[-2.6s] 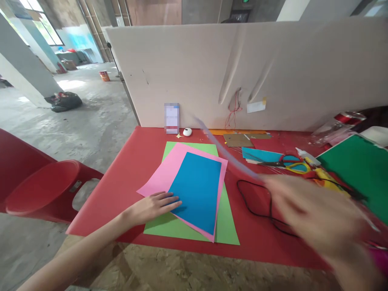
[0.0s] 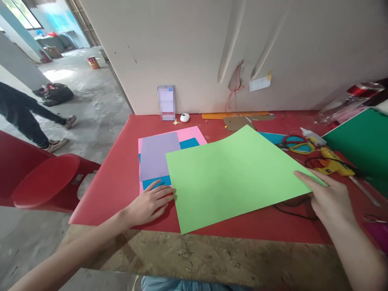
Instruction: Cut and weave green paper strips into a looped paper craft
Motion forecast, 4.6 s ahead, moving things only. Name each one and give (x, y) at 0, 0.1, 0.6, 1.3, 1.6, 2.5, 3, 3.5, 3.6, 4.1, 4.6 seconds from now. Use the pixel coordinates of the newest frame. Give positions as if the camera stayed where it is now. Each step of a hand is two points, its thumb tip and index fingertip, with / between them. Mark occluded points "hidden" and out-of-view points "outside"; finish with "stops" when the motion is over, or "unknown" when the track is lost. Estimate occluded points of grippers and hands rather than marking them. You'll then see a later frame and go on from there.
light green paper sheet: (238, 176) (240, 175) (205, 179) (204, 178) (201, 183) stops
left hand: (164, 202)/(176, 197) (166, 204)/(177, 198) (167, 205)/(177, 196) (188, 199)/(198, 183) (187, 200)/(197, 183) (185, 197)/(194, 182) (184, 196)/(194, 183) unknown
right hand: (291, 173)/(298, 169) (288, 177)/(290, 172) (203, 216)/(190, 203) (187, 227)/(186, 205) (200, 182)/(197, 165) stops

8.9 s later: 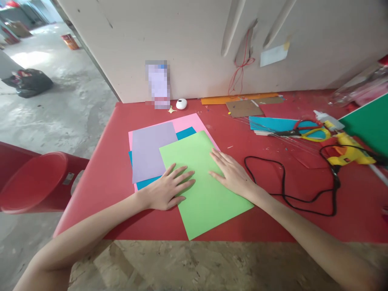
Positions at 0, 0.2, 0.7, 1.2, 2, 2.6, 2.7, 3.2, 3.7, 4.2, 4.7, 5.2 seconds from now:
light green paper sheet: (203, 184) (203, 182) (186, 187) (183, 188) (184, 189) (183, 190) (183, 189) (183, 191) (187, 196) (189, 201) stops
left hand: (184, 197)/(195, 182) (184, 197)/(195, 182) (181, 197)/(188, 176) (181, 207)/(188, 179) (182, 203)/(187, 178) (193, 171)/(194, 153) (193, 170)/(194, 153) (193, 170)/(194, 153) (202, 194)/(221, 189) (214, 189)/(216, 188) (212, 189)/(219, 190) (212, 190)/(220, 191)
right hand: (206, 173)/(209, 153) (208, 171)/(211, 152) (204, 185)/(208, 162) (201, 181)/(204, 162) (192, 153)/(201, 138) (196, 170)/(197, 150) (199, 182)/(197, 160) (215, 252)/(203, 218) (219, 221)/(213, 198) (232, 193)/(229, 188) (368, 158)/(373, 154) outside

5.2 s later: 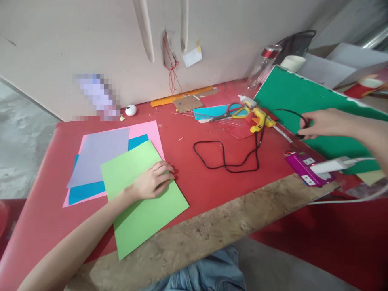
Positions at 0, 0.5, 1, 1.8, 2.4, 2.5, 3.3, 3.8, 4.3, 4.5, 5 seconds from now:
left hand: (168, 180)/(175, 179) (168, 180)/(175, 179) (167, 181)/(175, 180) (168, 181)/(175, 180) (168, 181)/(176, 180) (168, 181)/(176, 180) (168, 182)/(176, 178) (168, 181)/(176, 179) (168, 181)/(177, 179) (168, 181)/(177, 178) (172, 172)/(179, 170)

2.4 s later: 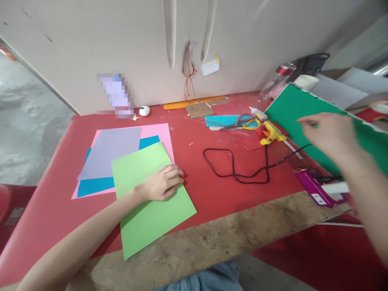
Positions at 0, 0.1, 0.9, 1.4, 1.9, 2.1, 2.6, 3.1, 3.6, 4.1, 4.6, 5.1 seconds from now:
red and yellow scissors: (239, 124) (239, 124) (239, 124) (239, 124) (242, 124) (240, 125) (243, 123) (239, 124) (241, 113) (231, 113) (235, 119) (235, 119)
bundle of thin wires: (234, 133) (234, 133) (234, 133) (234, 133) (234, 133) (234, 133) (234, 133) (229, 136) (224, 135) (213, 135) stops
left hand: (177, 184)/(185, 183) (177, 184)/(185, 183) (177, 185)/(185, 182) (177, 184)/(185, 183) (178, 184)/(186, 183) (177, 184)/(186, 182) (183, 176)/(189, 174) (212, 137)/(220, 123) (211, 133)/(211, 131) (202, 134)/(203, 130) (216, 137)/(218, 134) (218, 138)/(217, 134)
right hand: (302, 126)/(298, 124) (276, 132)/(278, 132) (261, 140)/(270, 143) (265, 143)/(275, 146) (239, 128)/(246, 127) (236, 131)/(239, 128) (227, 140)/(228, 132) (241, 126)/(231, 124) (242, 116)/(234, 115) (231, 117)/(224, 115) (229, 137)/(231, 135) (226, 139)/(226, 138)

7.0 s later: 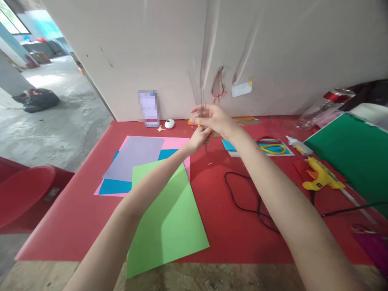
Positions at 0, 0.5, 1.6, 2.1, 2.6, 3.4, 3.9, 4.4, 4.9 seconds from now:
light green paper sheet: (165, 215) (165, 215) (165, 215) (165, 215) (165, 215) (165, 215) (165, 215) (165, 215) (174, 208)
red and yellow scissors: (266, 146) (266, 146) (267, 138) (268, 136) (297, 109) (233, 126) (229, 128) stops
bundle of thin wires: (201, 113) (231, 98) (158, 133) stops
stack of blue and white paper strips: (255, 147) (255, 147) (255, 147) (259, 147) (243, 125) (225, 123) stops
left hand: (216, 125)/(207, 135) (217, 135)/(217, 139) (193, 140)/(197, 139) (234, 155)/(234, 150) (224, 125)/(224, 124) (177, 160)/(189, 159) (130, 189)/(134, 174) (128, 190)/(130, 176) (135, 194)/(140, 181)
right hand: (189, 122)/(192, 115) (205, 92)/(220, 109) unknown

